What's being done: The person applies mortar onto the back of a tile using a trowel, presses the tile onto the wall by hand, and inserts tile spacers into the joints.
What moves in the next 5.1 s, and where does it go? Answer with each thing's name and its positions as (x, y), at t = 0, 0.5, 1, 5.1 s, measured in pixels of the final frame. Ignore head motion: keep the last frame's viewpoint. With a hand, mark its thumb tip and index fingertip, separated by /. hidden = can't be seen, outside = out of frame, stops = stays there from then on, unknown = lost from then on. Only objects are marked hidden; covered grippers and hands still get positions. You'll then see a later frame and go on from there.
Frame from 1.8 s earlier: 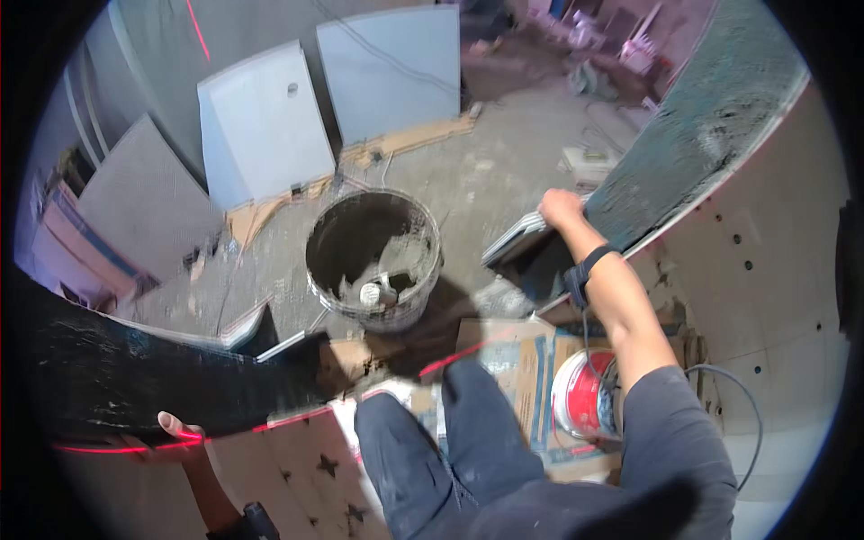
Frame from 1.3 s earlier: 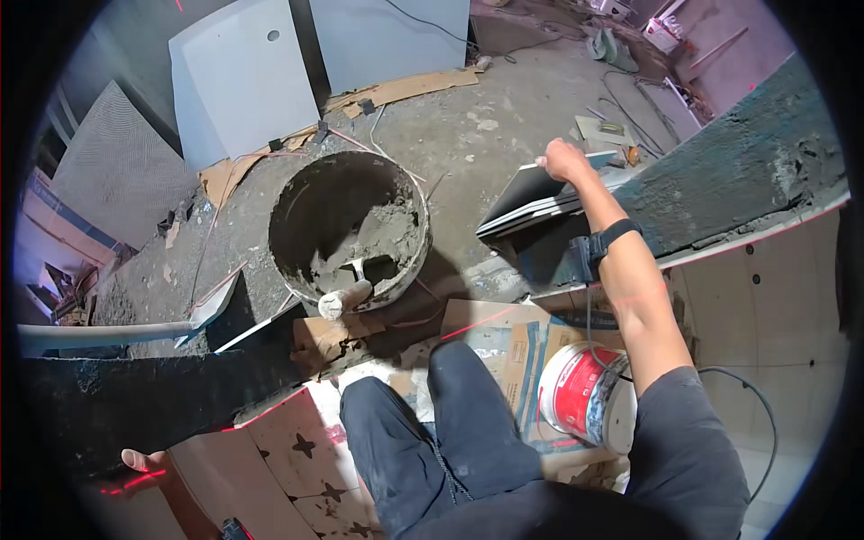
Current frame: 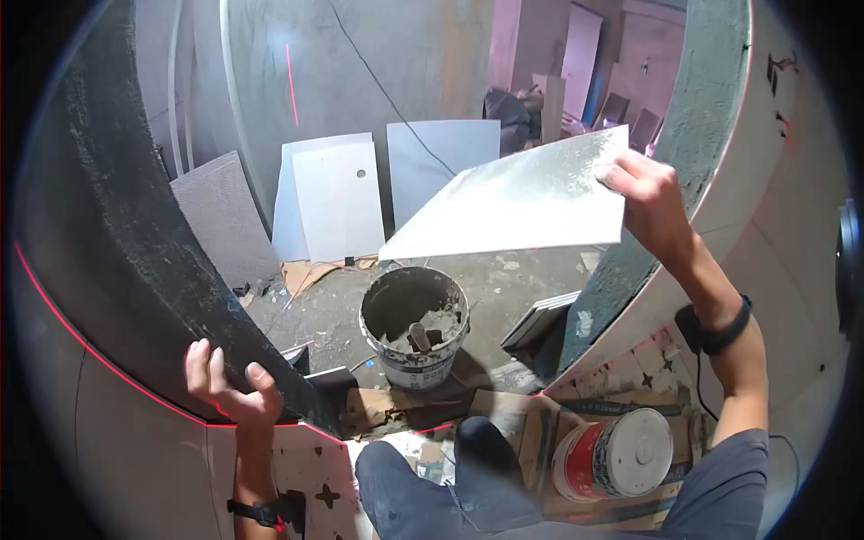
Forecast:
square ceramic tile: (520, 202) (631, 425) (640, 468) (657, 445)
trowel with wooden handle: (420, 337) (420, 337) (420, 337) (652, 468)
left hand: (252, 357)/(224, 340) (573, 366)/(552, 367) (615, 448)/(599, 444) unknown
right hand: (615, 185)/(611, 181) (726, 401)/(732, 382) (688, 475)/(678, 476) (633, 490)/(636, 503)

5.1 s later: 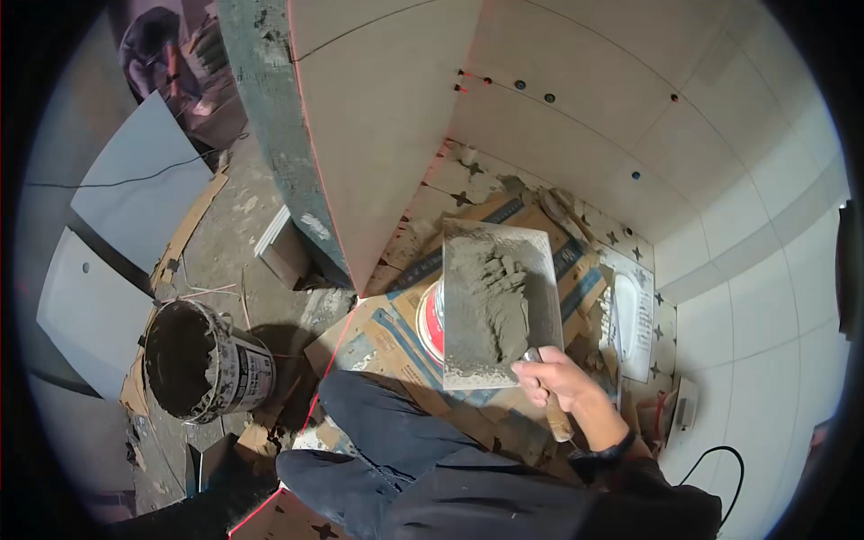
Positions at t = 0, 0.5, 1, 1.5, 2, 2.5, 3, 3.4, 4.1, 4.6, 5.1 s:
square ceramic tile: (499, 305) (499, 305) (499, 305) (499, 305) (499, 305) (499, 305) (514, 305) (512, 307) (524, 307) (519, 307) (516, 307)
trowel with wooden handle: (516, 337) (428, 286) (190, 303) (223, 358) (183, 355) (410, 320) (516, 290) (534, 335) (463, 398) (548, 397) (521, 419)
right hand: (516, 365)/(532, 377) (486, 344)/(490, 345) (200, 310)/(205, 309) (226, 352)/(227, 345) (208, 344)/(214, 340) (465, 379)/(475, 391) (550, 363)/(549, 378) (520, 400)/(527, 399) (480, 412)/(484, 404) (548, 448)/(552, 449) (518, 454)/(523, 459)

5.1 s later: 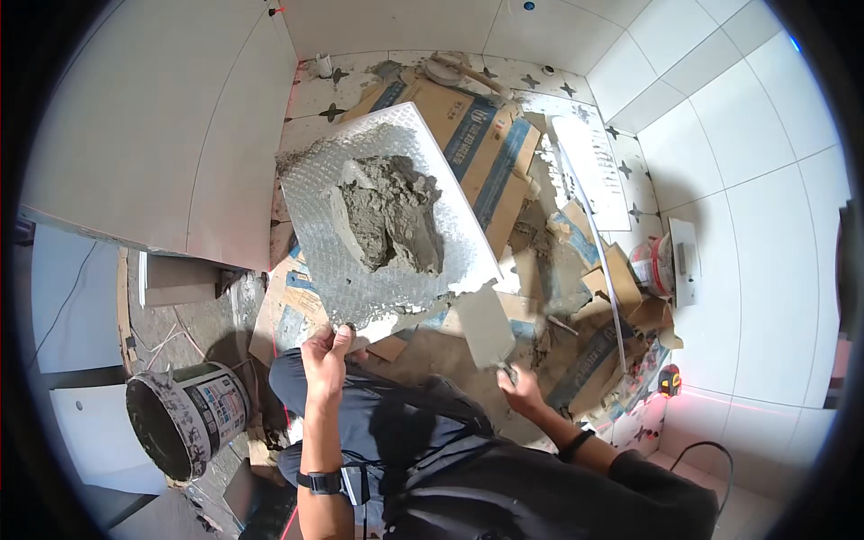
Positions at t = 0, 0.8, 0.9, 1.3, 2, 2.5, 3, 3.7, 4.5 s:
square ceramic tile: (385, 221) (398, 219) (404, 215) (397, 216) (388, 218) (380, 222) (371, 220) (369, 218) (378, 216)
trowel with wooden handle: (487, 331) (551, 315) (560, 304) (547, 266) (503, 202) (401, 162) (428, 274) (364, 187) (396, 172)
left hand: (346, 325)/(353, 333) (344, 327)/(325, 315) (377, 327)/(368, 320) (487, 288)/(474, 287) (306, 352)/(305, 354) (358, 318)/(353, 320) (364, 321)/(365, 329) stops
right hand: (498, 374)/(507, 377) (556, 368)/(565, 376) (565, 359)/(574, 368) (556, 327)/(562, 327) (562, 254)/(577, 247) (470, 154)/(472, 147) (489, 301)/(505, 299) (387, 204)/(398, 211) (446, 179)/(465, 171)

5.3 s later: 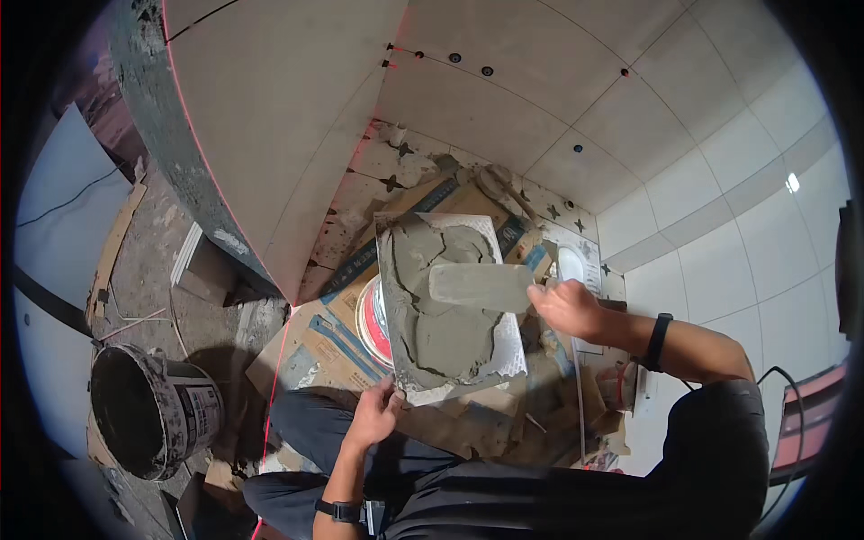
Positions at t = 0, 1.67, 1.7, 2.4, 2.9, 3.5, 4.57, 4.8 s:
trowel with wooden handle: (486, 288) (532, 370) (532, 370) (498, 397) (482, 387) (457, 380) (434, 387) (371, 412)
left hand: (401, 392)/(402, 392) (357, 398)/(364, 416) (348, 399)/(356, 418) (255, 491)/(240, 490) (254, 496)/(241, 497) (258, 500)/(244, 500) (254, 504)/(257, 508) (256, 500)/(260, 504)
right hand: (545, 297)/(548, 298) (575, 385)/(586, 382) (574, 387)/(586, 386) (504, 438)/(513, 437) (500, 424)/(507, 425) (477, 422)/(486, 423) (477, 418)/(481, 408) (424, 432)/(430, 422)

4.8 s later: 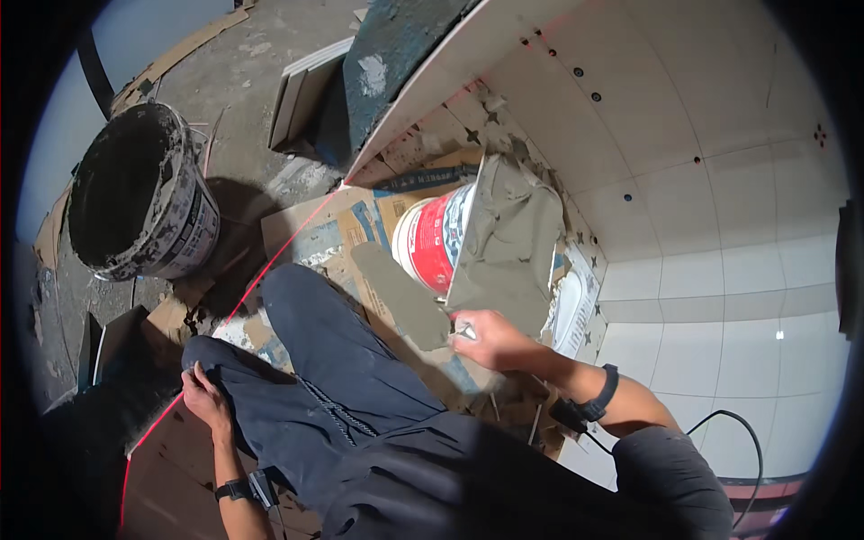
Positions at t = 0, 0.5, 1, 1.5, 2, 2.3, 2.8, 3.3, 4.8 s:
trowel with wooden handle: (408, 300) (470, 253) (520, 194) (497, 215) (518, 139) (524, 173) (514, 161) (567, 194) (560, 250)
left hand: (196, 364)/(197, 372) (198, 360)/(189, 358) (201, 355)/(193, 352) (201, 363)/(194, 361) (206, 365)/(197, 360) (203, 366)/(196, 363) (205, 369)/(192, 361) (204, 363)/(199, 359) (239, 337)/(225, 331)
right hand: (458, 338)/(461, 334) (512, 281)/(516, 278) (566, 216)/(569, 211) (555, 227)/(553, 220) (547, 159)/(549, 157) (553, 183)/(561, 190) (542, 183)/(548, 192) (582, 226)/(583, 233) (571, 288)/(574, 292)

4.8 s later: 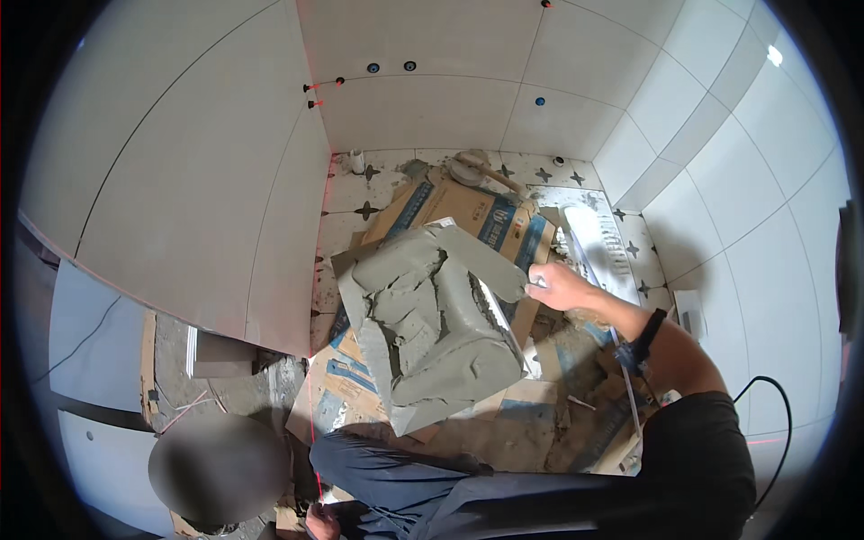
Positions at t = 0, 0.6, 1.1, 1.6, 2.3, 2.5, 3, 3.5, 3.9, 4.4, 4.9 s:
trowel with wooden handle: (486, 265) (472, 266) (447, 228) (458, 191) (528, 308) (494, 333) (505, 301) (551, 340) (496, 397) (485, 368) (371, 248)
left hand: (330, 505)/(322, 505) (325, 519)/(319, 516) outside outside outside (322, 539)/(314, 539) outside outside outside outside (340, 536)/(320, 536)
right hand: (528, 289)/(538, 285) (515, 281)/(522, 276) (488, 233)/(497, 230) (494, 206)/(497, 203) (563, 333)/(572, 332) (542, 335)/(551, 331) (549, 322)/(560, 322) (581, 365)/(589, 368) (531, 420)/(541, 421) (526, 389)/(539, 383) (419, 245)/(423, 240)

